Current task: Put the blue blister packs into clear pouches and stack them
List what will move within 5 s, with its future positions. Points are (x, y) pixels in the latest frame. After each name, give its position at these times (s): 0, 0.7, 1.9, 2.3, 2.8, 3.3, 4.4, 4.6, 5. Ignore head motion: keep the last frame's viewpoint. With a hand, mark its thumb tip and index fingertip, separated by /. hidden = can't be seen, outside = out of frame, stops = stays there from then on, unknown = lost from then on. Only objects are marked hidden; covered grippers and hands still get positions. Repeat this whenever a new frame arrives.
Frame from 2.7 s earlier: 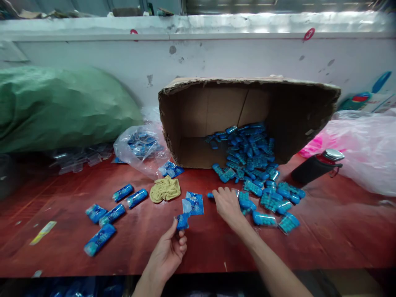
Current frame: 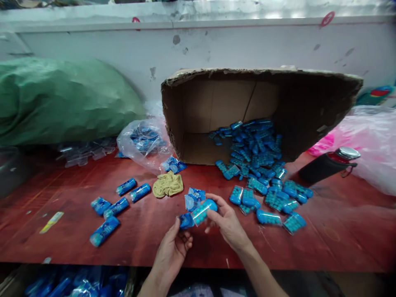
blue printed pouch: (186, 221) (184, 221) (186, 224) (190, 228) (190, 226) (164, 216) (130, 206) stops
blue blister pack: (204, 211) (202, 219) (189, 227) (192, 230) (192, 228) (165, 217) (132, 207) stops
left hand: (181, 220)/(183, 224) (180, 220)/(182, 224) (186, 221)/(189, 216) (192, 231)/(197, 223) (193, 230)/(198, 224) (162, 215)/(167, 212) unknown
right hand: (208, 211)/(207, 196) (203, 226)/(207, 210) (195, 241)/(195, 213) (196, 248)/(192, 215) (197, 246)/(191, 214) (197, 227)/(193, 211) (199, 202)/(198, 204) (199, 204)/(199, 203) (201, 206)/(200, 210)

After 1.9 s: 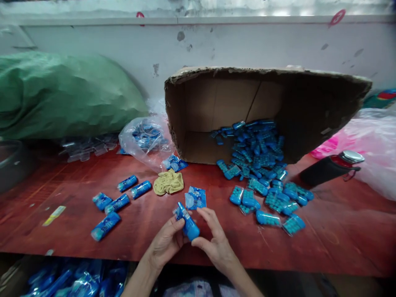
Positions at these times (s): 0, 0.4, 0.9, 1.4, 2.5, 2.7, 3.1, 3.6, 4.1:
blue printed pouch: (186, 222) (190, 225) (190, 223) (164, 213) (131, 202) stops
blue blister pack: (189, 225) (192, 228) (192, 226) (165, 214) (132, 203) stops
blue printed pouch: hidden hidden hidden hidden (193, 201) (194, 201) (194, 202) (191, 212) (190, 217)
left hand: (186, 219)/(189, 214) (192, 229)/(197, 221) (193, 228)/(198, 223) (163, 212)/(168, 209) unknown
right hand: (194, 239)/(195, 211) (195, 246)/(192, 213) (197, 244)/(191, 212) (197, 225)/(193, 209) (199, 200)/(198, 203) (199, 202)/(199, 201) (201, 205)/(200, 209) (195, 213)/(194, 207) (192, 216)/(193, 221)

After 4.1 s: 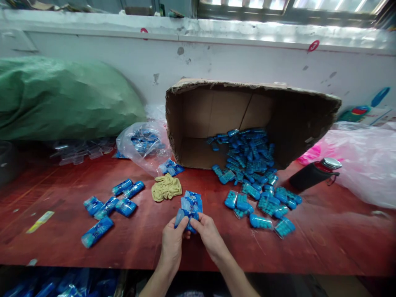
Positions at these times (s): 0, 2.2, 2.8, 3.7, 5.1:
blue printed pouch: (187, 220) (194, 225) (191, 230) (179, 230) (178, 230)
blue blister pack: hidden hidden hidden (204, 221) (182, 234)
bunch of blue blister packs: (279, 202) (277, 191) (253, 198) (248, 191) (248, 191)
left hand: (190, 217)/(189, 218) (197, 229)/(193, 228) (193, 229)/(191, 232) (175, 226)/(178, 232) (176, 227)/(183, 220)
right hand: (189, 218)/(189, 223) (278, 190)/(281, 185) (256, 201)/(260, 194) (207, 208)/(204, 202) (190, 238)/(194, 220)

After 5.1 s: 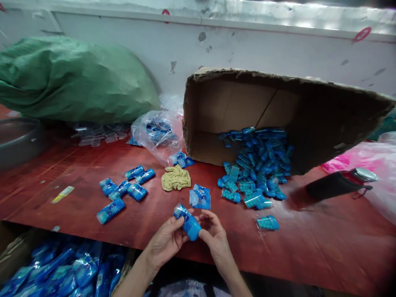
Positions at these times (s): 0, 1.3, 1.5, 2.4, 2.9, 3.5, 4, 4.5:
blue printed pouch: (186, 221) (192, 222) (192, 222) (151, 194) stops
blue blister pack: (189, 225) (195, 223) (194, 223) (151, 192) stops
blue printed pouch: hidden hidden hidden hidden (200, 200) (192, 202) (192, 208) (197, 211)
left hand: (184, 218)/(191, 212) (200, 225)/(201, 222) (200, 225)/(204, 222) unknown
right hand: (198, 230)/(203, 213) (204, 227)/(200, 216) (204, 226)/(201, 215) (180, 180)/(180, 179) (207, 194)/(205, 187) (201, 204)/(198, 203) (199, 208)/(199, 211) (204, 207)/(206, 221)

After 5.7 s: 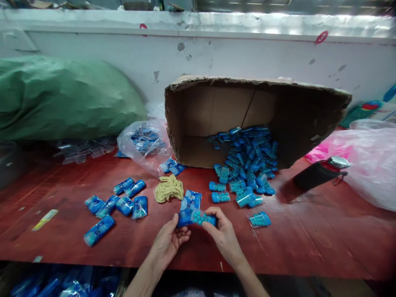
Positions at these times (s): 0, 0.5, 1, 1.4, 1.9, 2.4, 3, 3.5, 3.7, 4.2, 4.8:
blue printed pouch: (187, 217) (188, 223) (186, 228) (190, 230) (187, 228) (149, 218) (108, 208) stops
blue blister pack: (204, 219) (199, 225) (189, 232) (192, 234) (189, 230) (150, 219) (109, 209) stops
left hand: (181, 216)/(183, 222) (183, 216)/(185, 219) (183, 225)/(187, 218) (188, 227)/(193, 218) (187, 222)/(192, 221) (144, 214)/(154, 211) (171, 204)/(167, 192) (185, 212)/(181, 208) (186, 210)/(188, 210) (191, 208)/(190, 208) (189, 211)/(186, 215)
right hand: (205, 222)/(205, 216) (200, 229)/(200, 221) (195, 240)/(191, 216) (195, 248)/(190, 215) (193, 241)/(190, 215) (192, 228)/(188, 214) (183, 195)/(182, 191) (196, 207)/(192, 208) (193, 213)/(190, 206) (193, 207)/(193, 214) (214, 204)/(212, 196)

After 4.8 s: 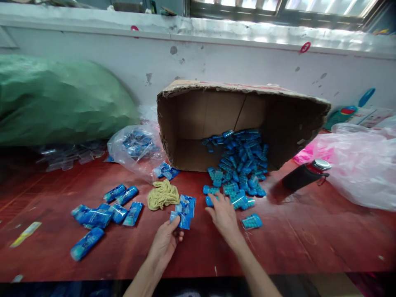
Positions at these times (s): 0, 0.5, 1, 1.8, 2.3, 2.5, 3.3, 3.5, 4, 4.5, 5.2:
blue printed pouch: (180, 220) (182, 216) (180, 215) (177, 219) (177, 221) (176, 220) (171, 219) (173, 218) (175, 218) (173, 218) (172, 220)
blue blister pack: (213, 201) (206, 200) (204, 203) (197, 214) (197, 215) (198, 216) (194, 220) (195, 218) (194, 221) (194, 222) (193, 225)
left hand: (182, 217)/(180, 222) (179, 219)/(179, 224) (177, 219)/(178, 223) (175, 220)/(176, 223) (177, 220)/(179, 225) (176, 220)/(178, 224) (174, 218)/(175, 221) stops
right hand: (207, 208)/(205, 200) (206, 202)/(200, 196) (207, 200)/(203, 192) (201, 211)/(202, 200) (200, 215)/(204, 204) (200, 217)/(205, 208) (195, 223)/(200, 213) (196, 221)/(202, 214) (194, 226)/(200, 220) (195, 227)/(199, 220) (196, 230)/(197, 224)

